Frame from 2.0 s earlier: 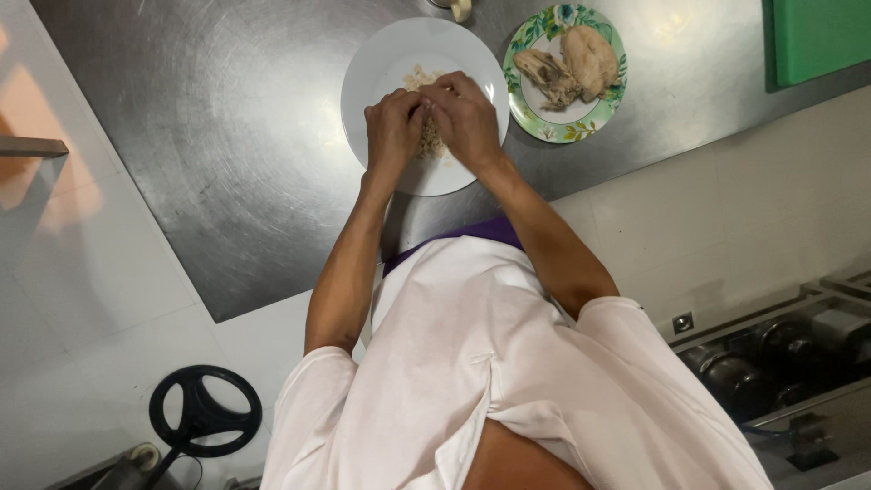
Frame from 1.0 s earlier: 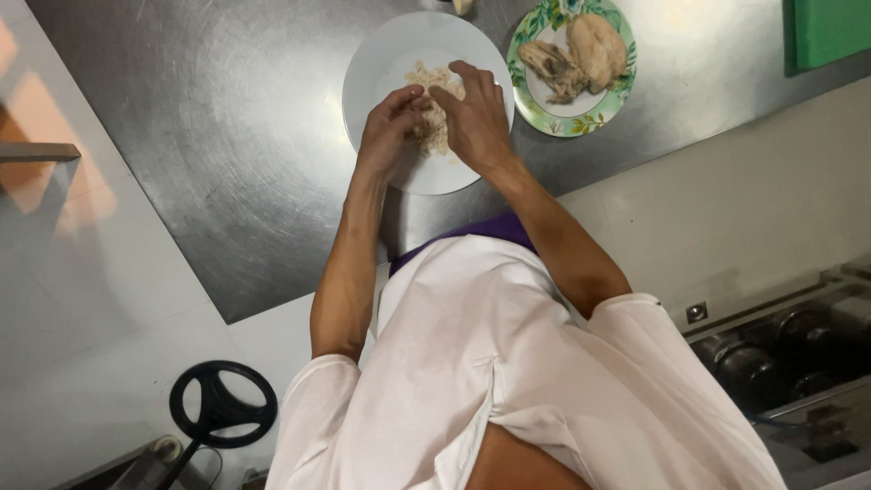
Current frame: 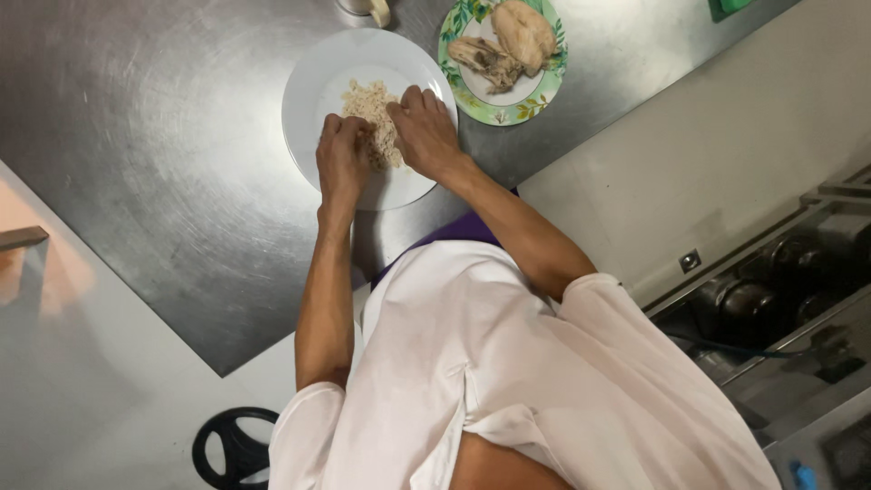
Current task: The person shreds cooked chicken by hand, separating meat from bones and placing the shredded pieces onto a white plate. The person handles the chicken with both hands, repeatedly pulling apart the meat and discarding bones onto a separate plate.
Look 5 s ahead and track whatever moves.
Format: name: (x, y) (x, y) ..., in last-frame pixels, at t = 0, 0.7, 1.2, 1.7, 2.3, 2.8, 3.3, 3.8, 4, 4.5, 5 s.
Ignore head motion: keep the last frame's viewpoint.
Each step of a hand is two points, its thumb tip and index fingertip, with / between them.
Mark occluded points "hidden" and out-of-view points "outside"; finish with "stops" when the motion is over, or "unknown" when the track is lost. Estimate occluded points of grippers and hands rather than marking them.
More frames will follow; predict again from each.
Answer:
bone-in cooked chicken piece: (486, 63) (472, 76) (473, 77) (464, 48) (457, 48) (452, 50) (477, 66) (471, 78) stops
small strip of white chicken meat: hidden hidden hidden hidden hidden (438, 59) (384, 85) (351, 107) (358, 113) (381, 103) (375, 110)
left hand: (362, 144)/(369, 129) (413, 113)/(412, 108) (471, 103)/(450, 69) (455, 85)/(443, 63) (453, 80)/(444, 59) (448, 62)/(451, 64) (381, 81)/(388, 80) (346, 105)/(349, 103) (354, 108)/(355, 110) (378, 105)/(376, 102) (376, 119)/(375, 113)
right hand: (398, 136)/(394, 117) (489, 78)/(496, 47) (485, 86)/(489, 61) (469, 61)/(482, 39) (457, 65)/(480, 47) (446, 81)/(466, 46) (480, 79)/(494, 43) (408, 93)/(409, 79) (398, 94)/(404, 80) (392, 94)/(391, 97) (373, 105)/(373, 99)

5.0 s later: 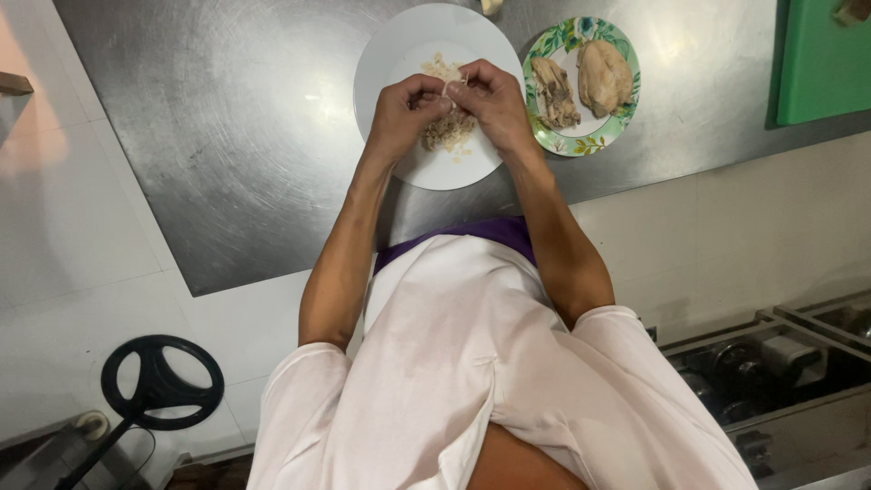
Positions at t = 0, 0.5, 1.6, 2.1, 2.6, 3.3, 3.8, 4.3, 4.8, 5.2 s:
small strip of white chicken meat: (449, 91) (459, 91) (471, 83) (458, 87) (461, 89) (464, 86) (472, 87) (475, 84) (481, 80) (476, 77)
left hand: (447, 101)/(448, 94) (445, 96)/(437, 95) (432, 71)/(434, 85) (442, 85)/(440, 84) (452, 95)/(444, 98) (431, 76)/(431, 69) (449, 76)/(453, 83) (453, 75)/(451, 91) (448, 66)/(446, 85) (456, 80)/(458, 84)
right hand: (450, 86)/(450, 81) (457, 88)/(456, 87) (457, 86)/(454, 86) (449, 89)/(447, 84) (452, 89)/(449, 91) (451, 99)/(453, 73) (459, 88)/(461, 82) (463, 88)/(473, 73) (465, 80)/(463, 75) (464, 79)/(463, 73)

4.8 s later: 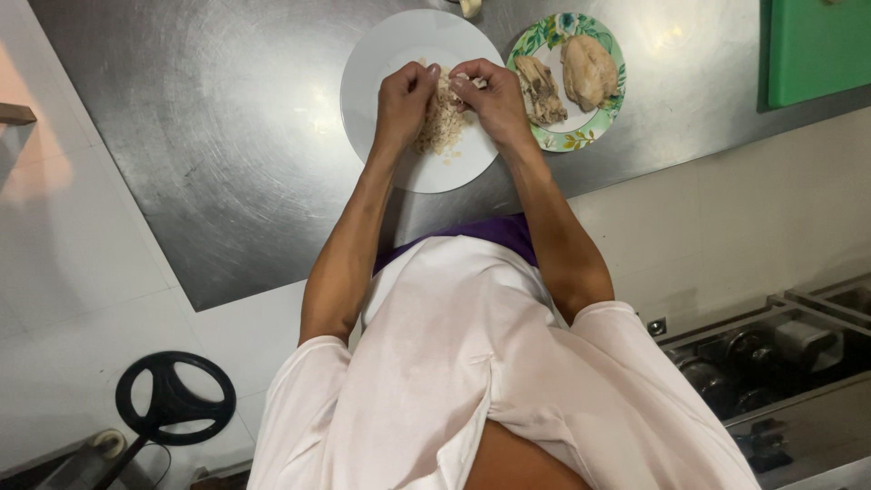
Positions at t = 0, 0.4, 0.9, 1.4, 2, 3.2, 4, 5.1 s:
small strip of white chicken meat: (470, 82) (464, 79) (469, 84) (459, 91) (465, 86) (467, 86) (456, 84) (450, 79)
left hand: (436, 69)/(435, 88) (444, 83)/(447, 86) (433, 92)/(433, 93) (441, 80)/(440, 89) (446, 95)/(444, 88) (429, 77)/(436, 82) (434, 95)/(420, 99) (433, 80)/(435, 80)

